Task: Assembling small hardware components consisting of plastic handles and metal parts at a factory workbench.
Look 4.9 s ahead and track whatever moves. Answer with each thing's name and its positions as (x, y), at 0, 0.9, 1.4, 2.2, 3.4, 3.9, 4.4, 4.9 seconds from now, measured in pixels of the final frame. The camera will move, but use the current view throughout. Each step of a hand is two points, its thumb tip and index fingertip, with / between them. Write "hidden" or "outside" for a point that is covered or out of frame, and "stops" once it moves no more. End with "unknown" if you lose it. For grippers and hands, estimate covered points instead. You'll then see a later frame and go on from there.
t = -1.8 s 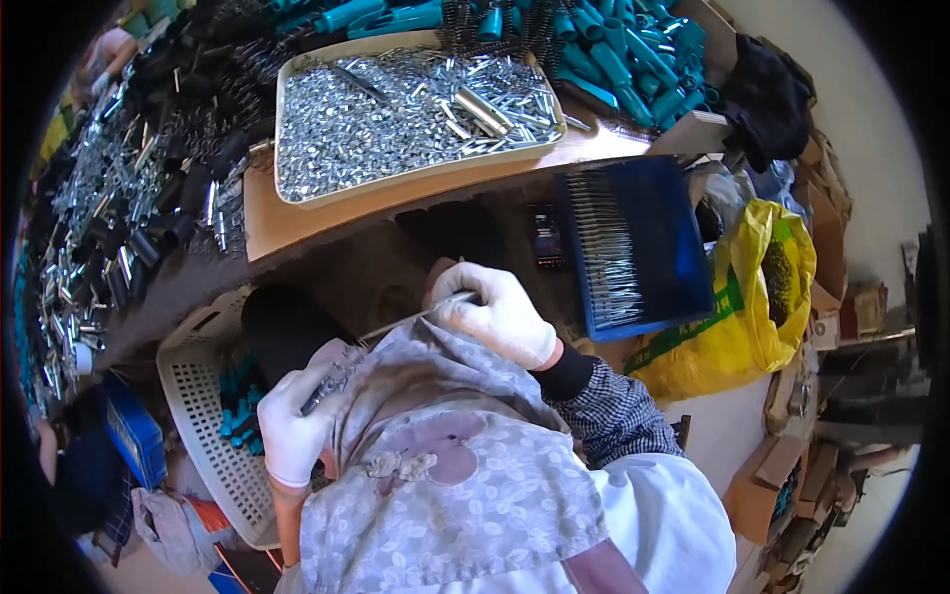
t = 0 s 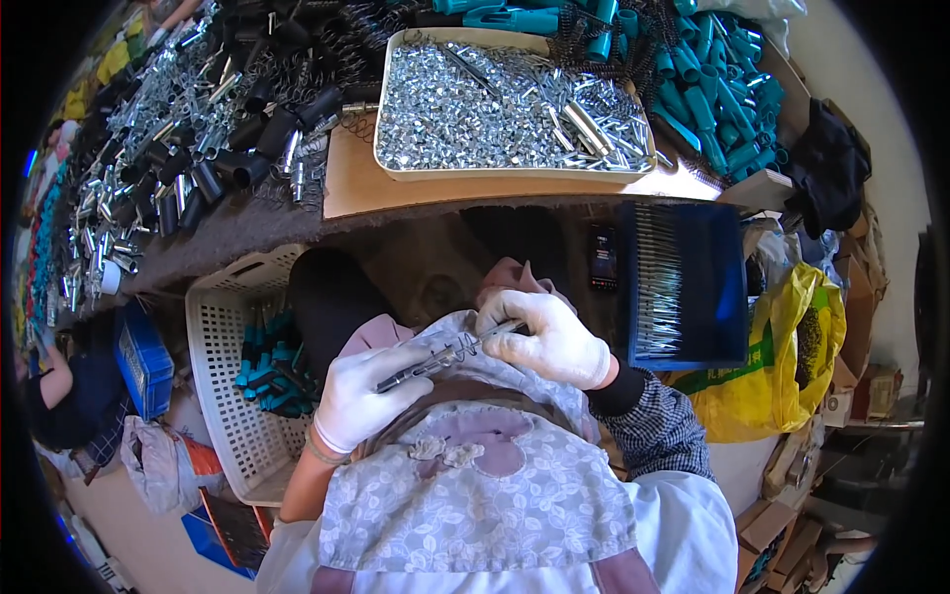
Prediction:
metal trigger lever with dark grip: (420, 367) (435, 350) (436, 340) (422, 321) (419, 330) (418, 344) (414, 372) (420, 389)
thin metal plunger rod: (500, 328) (477, 323) hidden hidden hidden hidden hidden hidden
teal plastic pistol-grip housing: hidden hidden hidden hidden (472, 69) (517, 307) (460, 352) (463, 372)
left hand: (425, 390)/(422, 357) (441, 371)/(436, 339) (439, 354)/(437, 328) (424, 338)/(415, 318) (421, 349)/(416, 322) (417, 364)/(410, 336) (448, 391)/(440, 338) (457, 402)/(464, 349)
right hand: (491, 350)/(484, 340) (492, 308)/(454, 302) (474, 307)/(445, 298) (681, 62)/(678, 58) (471, 113)/(478, 50) (533, 318)/(522, 285) (480, 357)/(465, 331) (481, 364)/(458, 327)

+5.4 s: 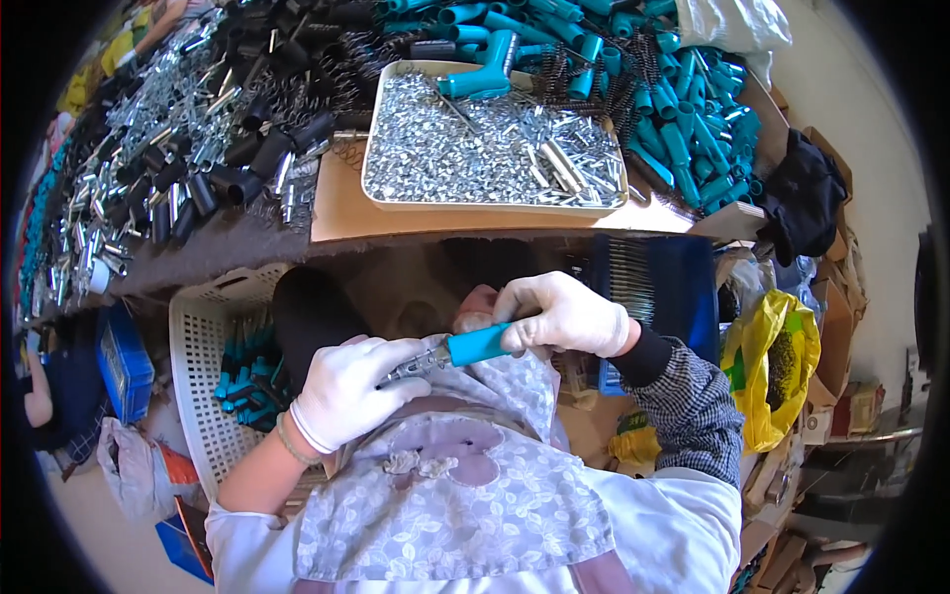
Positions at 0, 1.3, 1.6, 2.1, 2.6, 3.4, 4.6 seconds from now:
metal trigger lever with dark grip: (416, 364) (450, 354) (436, 351) hidden hidden (392, 122) (421, 140)
teal plastic pistol-grip housing: (484, 343) (452, 357) (437, 354) (413, 360) (411, 358) (393, 126) (419, 143)
left hand: (421, 392)/(415, 347) (443, 385)/(442, 343) (431, 386)/(424, 346) (418, 382)/(406, 340) (414, 380)/(402, 335) (380, 156)/(373, 118) (401, 178)/(404, 132)
right hand: (497, 343)/(494, 334) (530, 167)/(544, 169) (534, 166)/(542, 168) (439, 318)/(438, 306) (433, 323)/(431, 316) (526, 229)/(514, 229) (505, 178)/(498, 169)

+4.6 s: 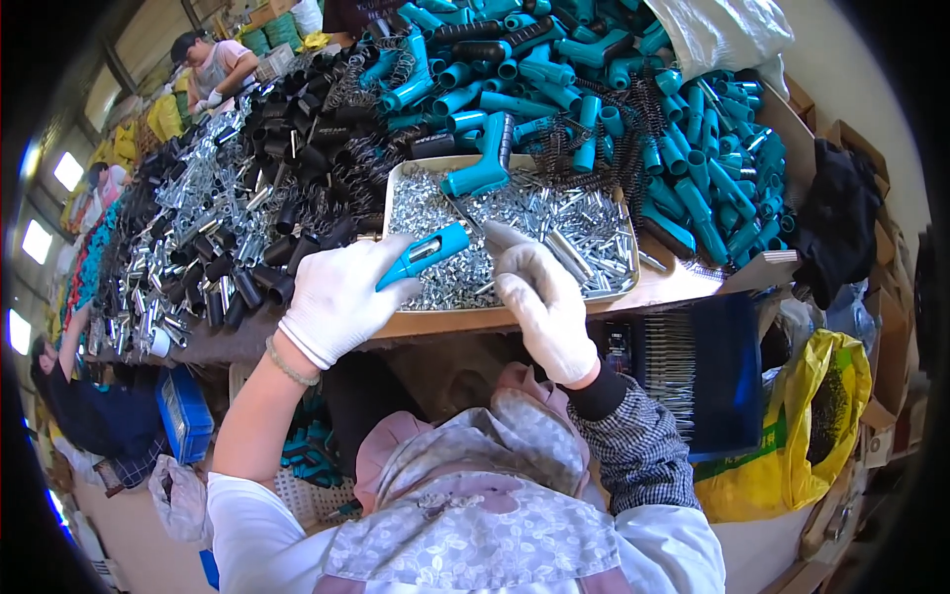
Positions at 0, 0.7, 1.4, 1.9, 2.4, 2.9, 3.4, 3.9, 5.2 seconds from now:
metal trigger lever with dark grip: (425, 251) (428, 248) (431, 216) (444, 207) (354, 225) hidden hidden hidden (369, 394)
teal plastic pistol-grip housing: (423, 254) (429, 250) (433, 216) (433, 209) (415, 205) (420, 200) (417, 196) (413, 240) (431, 377)
left hand: (411, 288)/(408, 245) (411, 284)/(414, 238) (406, 246)/(412, 203) (399, 242)/(407, 188) (394, 241)/(387, 198) (423, 226)/(417, 179) (406, 228)/(403, 175) (367, 257)/(387, 224) (406, 415)/(423, 357)
right hand: (504, 281)/(498, 272) (485, 272)/(482, 273) (477, 227)/(471, 187) (462, 215)/(454, 185) (461, 178)/(445, 171) (450, 168)/(436, 173) (458, 176)/(436, 164) (466, 255)/(440, 233) (450, 381)/(452, 376)

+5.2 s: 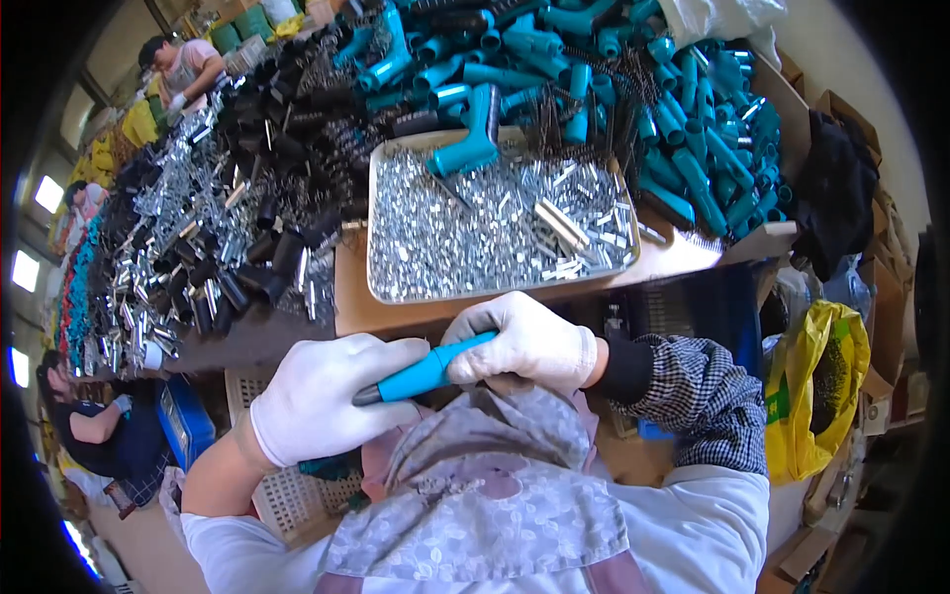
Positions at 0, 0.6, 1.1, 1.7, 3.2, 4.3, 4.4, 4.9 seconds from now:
metal trigger lever with dark grip: (368, 395) (375, 475) (377, 469) hidden hidden hidden hidden hidden
teal plastic pistol-grip housing: (430, 370) (432, 458) (443, 452) (446, 453) (423, 404) (304, 260) (305, 255) (302, 230)
left hand: (408, 412)/(421, 351) (405, 486)/(419, 444) (414, 487)/(424, 445) (439, 479)/(446, 436) (418, 436)/(413, 387) (289, 322)/(271, 220) (289, 320)/(272, 216) (277, 309)/(262, 200)
right hand: (452, 373)/(452, 365) (451, 438)/(450, 453) (456, 395)/(449, 455) (447, 401)/(447, 449) (477, 390)/(433, 395) (471, 149)/(392, 158) (466, 147)/(393, 158) (436, 134)/(397, 149)

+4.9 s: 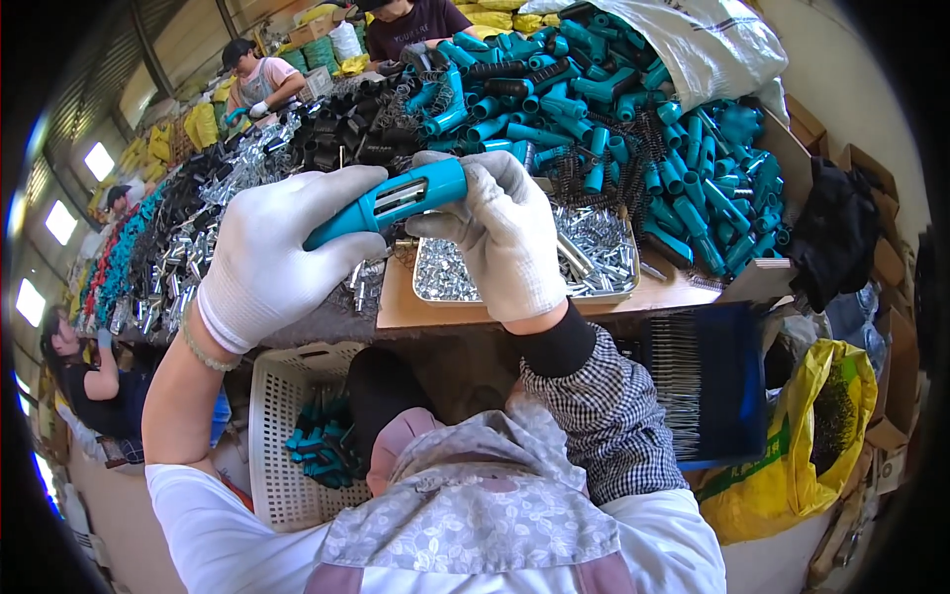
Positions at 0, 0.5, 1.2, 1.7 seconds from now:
teal plastic pistol-grip housing: (390, 203) (391, 210) (396, 240) (400, 245)
left hand: (359, 252)/(368, 179) (360, 257)/(371, 187) (381, 284)/(380, 226) (385, 292)/(383, 232)
right hand: (481, 159)/(456, 167) (484, 165)/(450, 170) (474, 198)/(460, 204) (467, 208)/(458, 209)

